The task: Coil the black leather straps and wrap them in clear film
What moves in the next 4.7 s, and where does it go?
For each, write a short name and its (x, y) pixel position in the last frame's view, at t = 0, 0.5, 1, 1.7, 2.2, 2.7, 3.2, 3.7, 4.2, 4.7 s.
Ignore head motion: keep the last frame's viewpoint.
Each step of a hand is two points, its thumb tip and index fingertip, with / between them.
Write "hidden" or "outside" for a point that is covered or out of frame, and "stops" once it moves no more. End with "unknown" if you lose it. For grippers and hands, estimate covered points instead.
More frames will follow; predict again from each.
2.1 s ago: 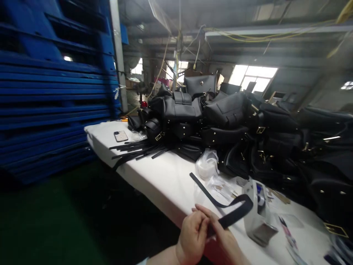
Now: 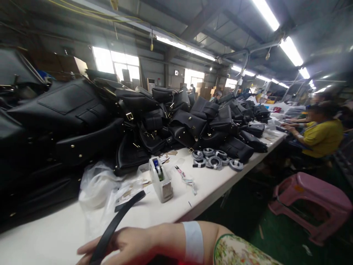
black leather strap: (110, 230) (133, 209) (132, 227) (124, 236) (119, 240) (105, 242) (93, 238) (102, 232) (166, 219) (183, 260)
clear film sleeve: hidden (128, 245) (126, 257) outside (114, 262) (102, 258) (89, 250) (97, 247) (165, 223) (199, 248)
right hand: outside (126, 215)/(108, 238) (119, 223)/(108, 237) (110, 233)/(98, 253) (110, 228)/(98, 243) (100, 231)/(86, 246) (87, 221)/(73, 236) (90, 241)/(82, 244) (183, 171)/(178, 175) (216, 193)/(214, 196)

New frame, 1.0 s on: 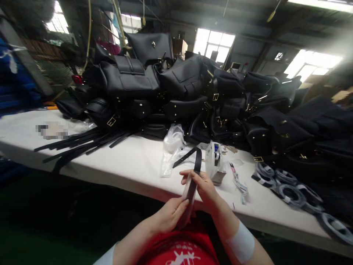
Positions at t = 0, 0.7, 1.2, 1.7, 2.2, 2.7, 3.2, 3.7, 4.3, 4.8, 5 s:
black leather strap: (194, 179) (188, 180) (185, 179) (180, 174) (182, 166) (186, 167) (216, 196) (213, 235) (210, 222) (199, 219) (198, 201)
clear film sleeve: (186, 193) (181, 193) (180, 189) (177, 181) (179, 171) (182, 173) (215, 197) (233, 245) (218, 223) (209, 219) (204, 203)
left hand: (190, 198)/(195, 215) (181, 191)/(185, 206) (179, 187)/(182, 201) (176, 180)/(182, 191) (179, 170)/(186, 179) (183, 171)/(188, 184) (198, 218)/(194, 220) (198, 233)/(195, 233) (192, 228)/(185, 231) (187, 223)/(176, 231) (187, 195)/(180, 208)
right hand: (192, 170)/(180, 172) (185, 171)/(173, 176) (185, 169)/(174, 171) (182, 165)/(172, 167) (186, 154)/(175, 157) (184, 167)/(176, 165) (256, 172)/(244, 171) (281, 223)/(272, 223) (239, 224)/(239, 224) (223, 225)/(217, 223) (216, 219)/(209, 221)

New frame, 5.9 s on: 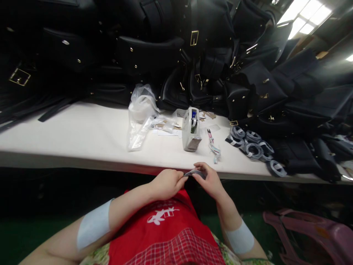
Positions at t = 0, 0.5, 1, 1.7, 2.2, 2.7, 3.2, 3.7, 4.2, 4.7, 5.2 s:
black leather strap: (192, 174) (189, 182) (185, 171) (189, 180) (184, 170) (182, 168) (189, 180) (172, 164) (180, 170) (176, 170) (182, 158)
clear film sleeve: (195, 173) (190, 182) (187, 171) (190, 179) (189, 172) (183, 168) (190, 178) (174, 164) (183, 170) (177, 169) (182, 158)
left hand: (189, 178)/(181, 188) (189, 178)/(181, 196) (187, 164)/(187, 171) (188, 168)/(183, 191) (189, 173)/(187, 180) (180, 151)/(184, 172) (188, 171)/(181, 192) (166, 142)/(173, 159) (187, 172)/(176, 183) (175, 147)/(176, 172) (175, 149)/(177, 151)
right hand: (194, 176)/(194, 170) (192, 182)/(186, 181) (178, 184)/(177, 193) (196, 181)/(195, 167) (196, 182)/(187, 193) (178, 188)/(172, 189) (199, 174)/(195, 174) (184, 183)/(180, 181) (192, 178)/(188, 181) (189, 167)/(181, 166) (185, 162)/(181, 166)

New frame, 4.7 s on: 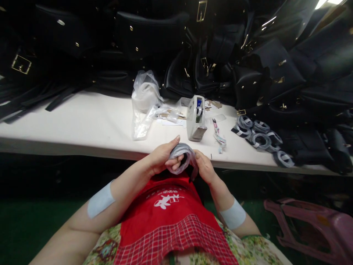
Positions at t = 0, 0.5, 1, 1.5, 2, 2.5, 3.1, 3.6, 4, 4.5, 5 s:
black leather strap: (181, 158) (187, 147) (177, 155) (183, 186) (176, 186) (164, 186) (155, 189) (155, 188) (160, 186) stops
clear film sleeve: (182, 158) (187, 147) (177, 155) (183, 186) (176, 186) (164, 186) (155, 189) (155, 188) (160, 186) stops
white and brown paper strip: (172, 123) (172, 123) (172, 123) (172, 123) (172, 123) (172, 123) (166, 122) (167, 136) (163, 177) stops
left hand: (180, 136)/(182, 160) (180, 138)/(182, 139) (183, 146)/(181, 148) (189, 168)/(190, 164) (179, 172)/(182, 177) (169, 171)/(170, 176) (157, 172)/(161, 176) (155, 170)/(162, 175) (161, 169)/(167, 174) (163, 170)/(168, 174) (163, 172)/(169, 176)
right hand: (194, 155)/(186, 155) (190, 151)/(186, 155) (182, 159)/(179, 158) (185, 182)/(184, 182) (181, 190)/(179, 188) (183, 157)/(180, 163) (170, 125)/(170, 124) (169, 137)/(166, 137) (171, 175)/(165, 170) (166, 184)/(165, 187) (165, 176)/(165, 178)

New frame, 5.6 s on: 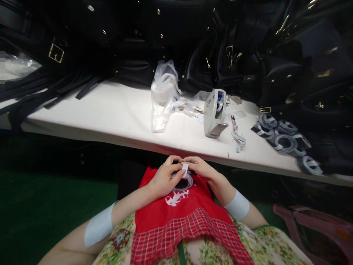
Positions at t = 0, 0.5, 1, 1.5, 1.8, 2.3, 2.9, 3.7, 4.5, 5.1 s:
black leather strap: (183, 180) (182, 179) (182, 177) (183, 179) (182, 177) (179, 170) (183, 162) stops
clear film sleeve: (183, 180) (182, 179) (182, 177) (183, 179) (182, 177) (179, 170) (183, 162) stops
white and brown paper strip: (185, 170) (184, 170) (182, 173) (184, 179) (183, 176) (182, 166) (184, 164) stops
left hand: (185, 170)/(188, 173) (184, 170)/(183, 177) (180, 173)/(180, 167) (183, 178)/(184, 173) (183, 175)/(183, 177) (181, 164)/(180, 166) (185, 162)/(184, 165) (187, 162)/(186, 165) (188, 165)/(188, 165) (186, 167)/(186, 167)
right hand: (181, 164)/(181, 167) (182, 164)/(180, 167) (182, 164)/(181, 167) (184, 176)/(184, 175) (186, 170)/(184, 172) (187, 168)/(181, 165) (232, 125)/(228, 123) (224, 130)/(223, 134) (189, 166)/(191, 170) (186, 165)/(191, 173)

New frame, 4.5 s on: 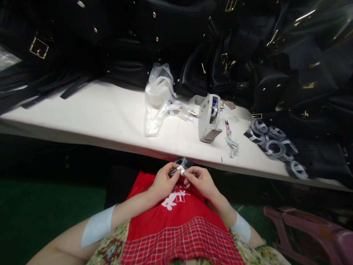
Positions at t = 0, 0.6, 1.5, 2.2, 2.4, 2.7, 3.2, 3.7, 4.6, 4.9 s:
black leather strap: (179, 167) (177, 168) (177, 168) (177, 167) (177, 168) (176, 167) (177, 168) (177, 171) (177, 177) (179, 176)
clear film sleeve: (179, 167) (177, 168) (177, 168) (177, 167) (177, 168) (176, 167) (177, 168) (177, 171) (177, 177) (179, 176)
white and brown paper strip: (181, 170) (180, 171) (180, 170) (178, 179) (179, 177) (178, 173) (180, 168) (180, 174) (181, 175) (180, 179)
left hand: (181, 171)/(181, 171) (179, 173)/(179, 173) (178, 172)/(180, 171) (175, 166)/(176, 169) (176, 166)/(176, 170) (175, 164)/(175, 168) (178, 173)/(180, 170) (177, 171)/(176, 173) (182, 180)/(181, 181) (182, 185)/(181, 188)
right hand: (183, 173)/(184, 177) (180, 171)/(184, 179) (182, 170)/(183, 176) (178, 180)/(179, 181) (181, 181)/(181, 181) (180, 178)/(180, 179) (180, 171)/(184, 177) (190, 176)/(193, 166) (182, 175)/(186, 170) (184, 178)/(185, 180)

